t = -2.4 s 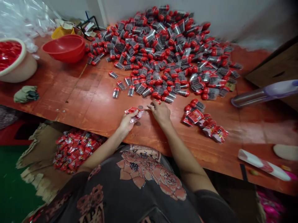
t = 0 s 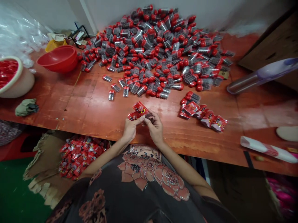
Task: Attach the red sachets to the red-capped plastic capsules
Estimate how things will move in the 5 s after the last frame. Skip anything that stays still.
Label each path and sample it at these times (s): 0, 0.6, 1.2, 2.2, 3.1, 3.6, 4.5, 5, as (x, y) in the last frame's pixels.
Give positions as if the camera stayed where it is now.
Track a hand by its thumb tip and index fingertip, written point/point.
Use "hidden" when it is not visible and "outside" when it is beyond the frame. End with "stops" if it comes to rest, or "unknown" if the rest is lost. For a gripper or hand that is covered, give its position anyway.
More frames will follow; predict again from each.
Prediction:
bunch of red printed sachets: (135, 115) (136, 113) (134, 118) (120, 113) (127, 113) (129, 114) stops
red-capped plastic capsule: (146, 114) (148, 117) (160, 115) (164, 115) stops
red-capped plastic capsule: hidden hidden hidden (142, 92) (146, 114) (147, 117) (148, 120) (150, 121)
left hand: (145, 116)/(142, 113) (147, 117)/(144, 114) (139, 114)/(139, 112) (124, 107)/(123, 108) (133, 109)/(131, 109) (135, 109)/(135, 109) (139, 111)/(136, 110) (138, 110)/(136, 112)
right hand: (146, 119)/(147, 109) (145, 122)/(147, 109) (161, 118)/(161, 116) (134, 97)/(140, 93) (145, 118)/(144, 108) (146, 121)/(145, 110) (147, 124)/(146, 114) (150, 124)/(150, 114)

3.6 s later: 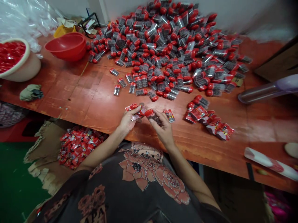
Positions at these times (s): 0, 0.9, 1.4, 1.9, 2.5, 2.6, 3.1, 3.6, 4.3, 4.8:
bunch of red printed sachets: (134, 111) (136, 109) (136, 111) (136, 111) (138, 111) (138, 111) (139, 111) (142, 111) (147, 113) (150, 114)
red-capped plastic capsule: (153, 116) (153, 119) (156, 120) (153, 120) (154, 121) (154, 121) (155, 124) (155, 121) (160, 123) (165, 126)
left hand: (141, 106)/(141, 106) (145, 109)/(142, 107) (145, 108)/(142, 109) (146, 110)/(143, 109) (150, 115)/(145, 111) (149, 115)/(144, 110) (150, 114)/(145, 111) (153, 119)/(149, 114) (156, 120)/(153, 114) (159, 121)/(154, 116)
right hand: (151, 119)/(151, 109) (152, 123)/(152, 112) (155, 123)/(156, 113) (152, 124)/(154, 114) (153, 125)/(153, 115) (154, 126)/(154, 116) (156, 127)/(154, 117) (154, 126)/(153, 113) (158, 125)/(158, 115) (161, 129)/(162, 119)

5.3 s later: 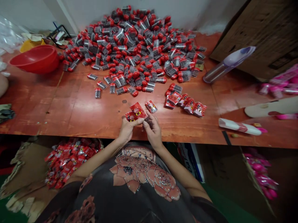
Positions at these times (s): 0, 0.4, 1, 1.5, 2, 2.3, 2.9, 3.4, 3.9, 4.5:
left hand: (144, 120)/(141, 117) (138, 113)/(135, 111) (144, 120)/(139, 118) (145, 123)/(140, 120) (142, 118)/(137, 120) (142, 118)/(141, 120) (145, 123)/(141, 116) (136, 114)/(134, 118) (145, 124)/(138, 121) (146, 125)/(139, 122)
right hand: (146, 122)/(146, 111) (145, 124)/(145, 115) (145, 125)/(147, 115) (143, 127)/(144, 120) (142, 127)/(142, 119) (145, 125)/(145, 119) (145, 126)/(146, 119) (147, 127)/(146, 120) (146, 127)/(150, 121) (144, 128)/(146, 124)

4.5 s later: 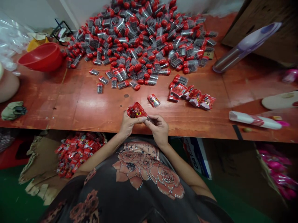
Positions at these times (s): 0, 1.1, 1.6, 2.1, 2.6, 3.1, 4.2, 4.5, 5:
bunch of red printed sachets: (134, 111) (132, 115) (132, 114) (132, 111) (134, 114) (132, 115) (118, 101) (114, 101) (113, 103)
red-capped plastic capsule: (148, 118) (146, 119) (144, 119) (147, 120) (146, 115) (144, 114) (140, 96) stops
red-capped plastic capsule: (135, 85) (135, 85) (135, 85) (135, 85) (135, 85) (135, 85) (135, 85) (134, 86) (130, 101)
left hand: (146, 118)/(139, 115) (140, 111)/(137, 114) (140, 111)/(137, 113) (144, 116)/(138, 117) (145, 116)/(141, 116) (142, 115)/(139, 115) (125, 100)/(122, 100) (117, 96)/(116, 96) (116, 97)/(115, 98)
right hand: (145, 121)/(147, 118) (146, 123)/(143, 117) (146, 124)/(143, 119) (143, 124)/(146, 115) (145, 121)/(149, 115) (145, 120)/(147, 110) (129, 104)/(127, 100) (133, 89)/(130, 86) (129, 100)/(125, 98)

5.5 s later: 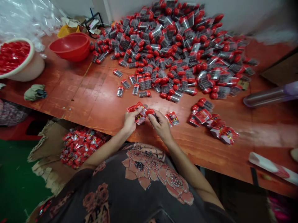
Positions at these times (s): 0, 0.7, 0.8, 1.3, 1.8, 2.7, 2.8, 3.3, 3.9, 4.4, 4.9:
bunch of red printed sachets: (137, 112) (138, 110) (138, 110) (140, 109) (144, 114) (145, 118) (144, 118) (144, 116) (145, 117) (146, 116) (149, 117)
red-capped plastic capsule: (152, 115) (151, 117) (151, 117) (153, 115) (155, 119) (155, 116) (154, 116) (155, 115) (153, 119) (155, 119) (158, 118)
left hand: (143, 107)/(141, 107) (147, 109)/(144, 108) (148, 109)/(145, 109) (150, 112)/(147, 110) (152, 113)/(149, 113) (156, 119)/(153, 116) (154, 117)/(152, 115) (154, 115)/(150, 114) (157, 119)/(153, 109) (158, 120)/(154, 113) (160, 122)/(155, 116)
right hand: (150, 115)/(147, 109) (150, 119)/(149, 108) (151, 118)/(150, 109) (153, 119)/(153, 109) (157, 123)/(156, 114) (158, 124)/(159, 114) (157, 125)/(157, 116) (158, 123)/(159, 113) (154, 126)/(157, 118) (156, 126)/(157, 118) (157, 127)/(162, 117)

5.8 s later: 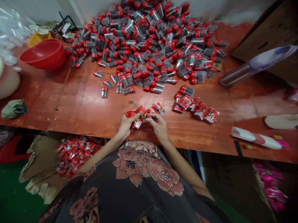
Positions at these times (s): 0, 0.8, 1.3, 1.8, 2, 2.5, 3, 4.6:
bunch of red printed sachets: (133, 117) (122, 120) (114, 110) (112, 109) (113, 108) (113, 108) (112, 110) (118, 110)
red-capped plastic capsule: (145, 115) (130, 107) (148, 112) (148, 112) (148, 112) (148, 112) hidden hidden
red-capped plastic capsule: (128, 90) (128, 90) (128, 90) (130, 104) (130, 104) (127, 109) (129, 110) (132, 109)
left hand: (140, 114)/(137, 111) (126, 116)/(125, 111) (116, 105)/(117, 108) (112, 103)/(112, 105) (114, 102)/(114, 105) (118, 102)/(118, 105) (120, 104)/(120, 108) (124, 105)/(124, 112)
right hand: (148, 118)/(148, 114) (133, 108)/(131, 101) (126, 97)/(124, 96) (128, 108)/(127, 100) (127, 109)/(128, 99) (129, 112)/(125, 102) (131, 113)/(127, 103) (137, 116)/(135, 105)

